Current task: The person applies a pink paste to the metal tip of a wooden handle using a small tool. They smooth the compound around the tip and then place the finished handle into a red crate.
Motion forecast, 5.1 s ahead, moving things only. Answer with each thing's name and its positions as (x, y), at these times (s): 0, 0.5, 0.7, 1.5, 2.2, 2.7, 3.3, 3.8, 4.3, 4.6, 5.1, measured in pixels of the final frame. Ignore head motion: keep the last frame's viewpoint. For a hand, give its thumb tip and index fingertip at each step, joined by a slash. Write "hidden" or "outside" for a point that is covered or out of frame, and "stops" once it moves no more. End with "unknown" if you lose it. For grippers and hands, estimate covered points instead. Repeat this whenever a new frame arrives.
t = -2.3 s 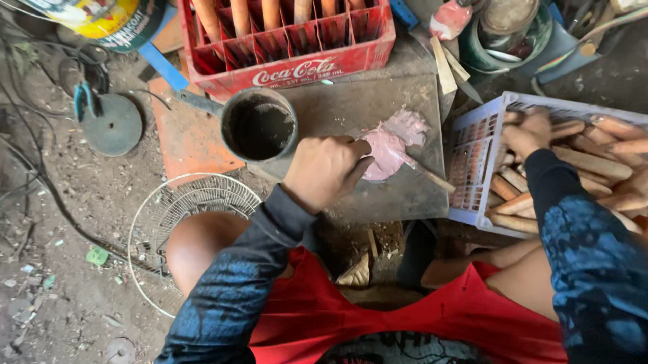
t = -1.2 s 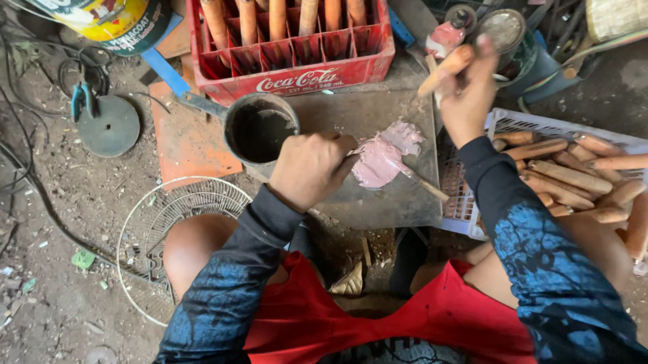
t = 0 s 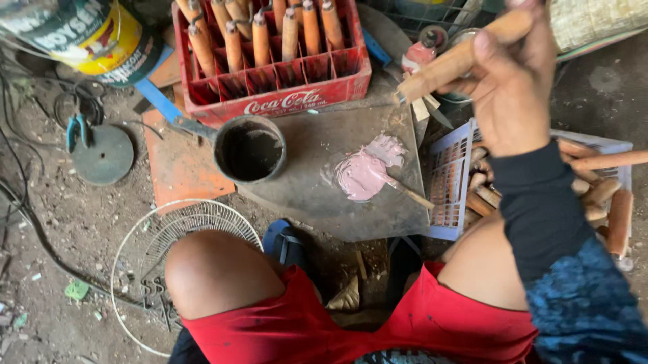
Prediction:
wooden handle with metal ferrule: (464, 57) (447, 85) (444, 85) (404, 110) (386, 157) (356, 152) (344, 159) (341, 159) (335, 169) (336, 174) (340, 175)
bent metal hook rod: hidden hidden hidden (387, 85) (392, 107) (396, 122) (408, 99) (394, 110) (363, 151) stops
left hand: (205, 263)/(206, 268) (179, 268)/(183, 273) (136, 243)/(140, 244) (364, 145)/(361, 119) (389, 169)/(389, 144) (384, 165)/(371, 152) (372, 165)/(351, 164) (367, 162)/(350, 157) (361, 184)/(357, 165) (356, 193)/(359, 187) (360, 193)/(352, 192)
right hand: (485, 45)/(510, 4) (470, 65)/(473, 60) (473, 68)/(471, 57) (428, 78)/(409, 74) (389, 113)/(363, 124) (404, 116)/(393, 84) (448, 80)/(435, 87) (429, 95)/(421, 107) (379, 159)/(375, 167) (380, 158)/(382, 161) (382, 159)/(378, 159)

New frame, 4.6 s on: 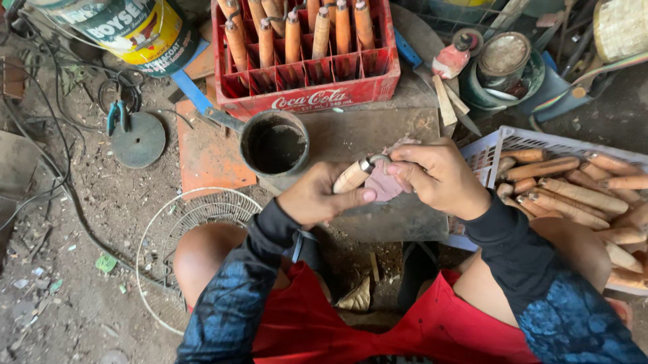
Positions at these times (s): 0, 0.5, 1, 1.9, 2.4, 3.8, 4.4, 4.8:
wooden handle with metal ferrule: (349, 178) (354, 179) (346, 185) (344, 206) (358, 171) (349, 183) (363, 165) (361, 177)
bent metal hook rod: (379, 158) (380, 157) (387, 153) (386, 154) (382, 154) (376, 164) (396, 141) (388, 153)
left hand: (368, 198)/(372, 193) (372, 198)/(364, 197) (364, 200)/(367, 189) (356, 178)/(363, 204) (369, 183)/(357, 181) (364, 196)/(364, 193) (373, 178)/(358, 169) (372, 187)/(373, 183)
right hand: (395, 165)/(396, 168) (396, 167)/(392, 166) (388, 163)/(388, 166) (393, 165)/(394, 169) (392, 162)/(392, 163) (387, 174)/(387, 167) (405, 148)/(408, 142) (399, 160)/(401, 159)

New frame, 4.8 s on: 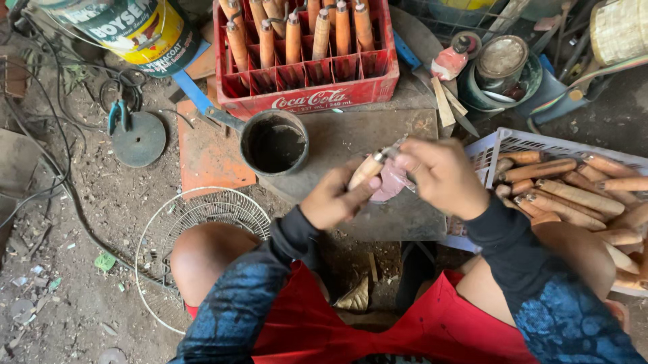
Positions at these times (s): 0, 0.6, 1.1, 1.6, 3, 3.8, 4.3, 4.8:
wooden handle with metal ferrule: (363, 174) (361, 173) (362, 182) (363, 176) (361, 180) (359, 180) (357, 183) (357, 189)
bent metal hook rod: (391, 150) (429, 115) (416, 137) (386, 158) (415, 146) (384, 168) (381, 170) hidden
left hand: (374, 183)/(376, 180) (379, 190)/(373, 196) (380, 196)/(377, 196) (381, 185)/(373, 184) (372, 192)/(371, 189) (368, 193)/(369, 189) (366, 195)/(365, 193) (372, 200)/(374, 193)
right hand: (402, 157)/(403, 156) (461, 118)/(460, 135) (440, 135)/(443, 146) (397, 160)/(398, 156) (440, 147)/(446, 158) (399, 174)/(399, 168) (395, 173)/(395, 167) (396, 183)/(394, 186)

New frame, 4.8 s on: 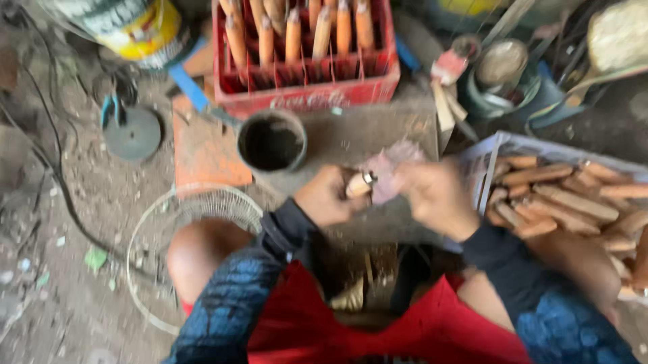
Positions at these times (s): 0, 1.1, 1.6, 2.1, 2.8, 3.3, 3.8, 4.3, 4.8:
wooden handle with metal ferrule: (357, 186) (322, 213) (315, 219) (340, 159) (343, 152) stops
bent metal hook rod: hidden (492, 83) (437, 137) (423, 127) (395, 179) stops
left hand: (373, 198)/(374, 191) (355, 194)/(335, 167) (338, 195)/(335, 177) (366, 145)/(358, 142) (362, 144)/(356, 137) stops
right hand: (398, 181)/(396, 184) (495, 123)/(493, 111) (437, 146)/(450, 122) (444, 136)/(438, 139) (410, 187)/(409, 185) (409, 192)/(416, 199) (410, 190)/(415, 197) (411, 198)/(413, 196) (411, 192)/(412, 190)

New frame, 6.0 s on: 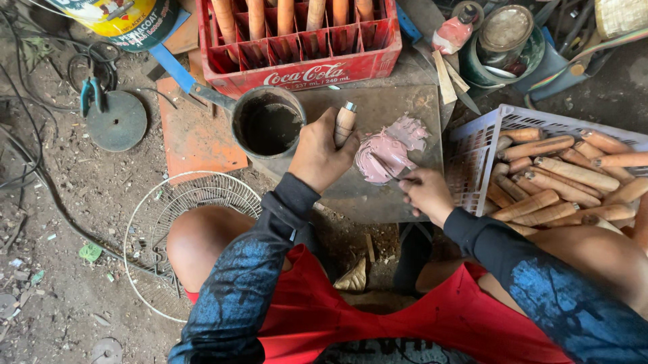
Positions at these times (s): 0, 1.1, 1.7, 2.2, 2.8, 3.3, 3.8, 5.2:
bent metal hook rod: (391, 173) (398, 170) (383, 175) (391, 170) (399, 162) (405, 152) (406, 125) (422, 119)
left hand: (357, 132)/(341, 130) (356, 133)/(341, 131) (354, 134)/(338, 132) (355, 135)/(341, 130) (353, 135)/(338, 131) (363, 137)/(339, 132) (359, 139)/(341, 132) (364, 151)/(369, 128)
right hand: (401, 184)/(399, 183) (411, 175)/(405, 182) (383, 196)/(381, 204) (400, 188)/(404, 189) (415, 158)/(413, 171) (426, 165)/(423, 158) (435, 147)/(432, 139) (455, 144)/(460, 133)

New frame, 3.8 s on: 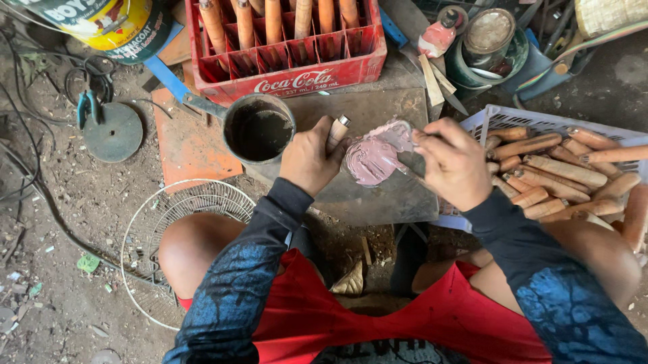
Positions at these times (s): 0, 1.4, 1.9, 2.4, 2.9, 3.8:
wooden handle with metal ferrule: (333, 139) (331, 142) (329, 142) (328, 143) (329, 149) (337, 162)
bent metal hook rod: (393, 126) (405, 120) (406, 121) (405, 138) (403, 147) (399, 151)
left hand: (349, 141)/(330, 136) (353, 153)/(357, 131) (352, 152)/(354, 129) (351, 156)/(356, 132) (349, 161)/(354, 140) (348, 172)/(339, 150)
right hand: (421, 147)/(418, 140) (438, 143)/(442, 132) (439, 139)/(435, 117) (426, 152)/(427, 151) (422, 161)/(427, 159) (413, 165)/(410, 167)

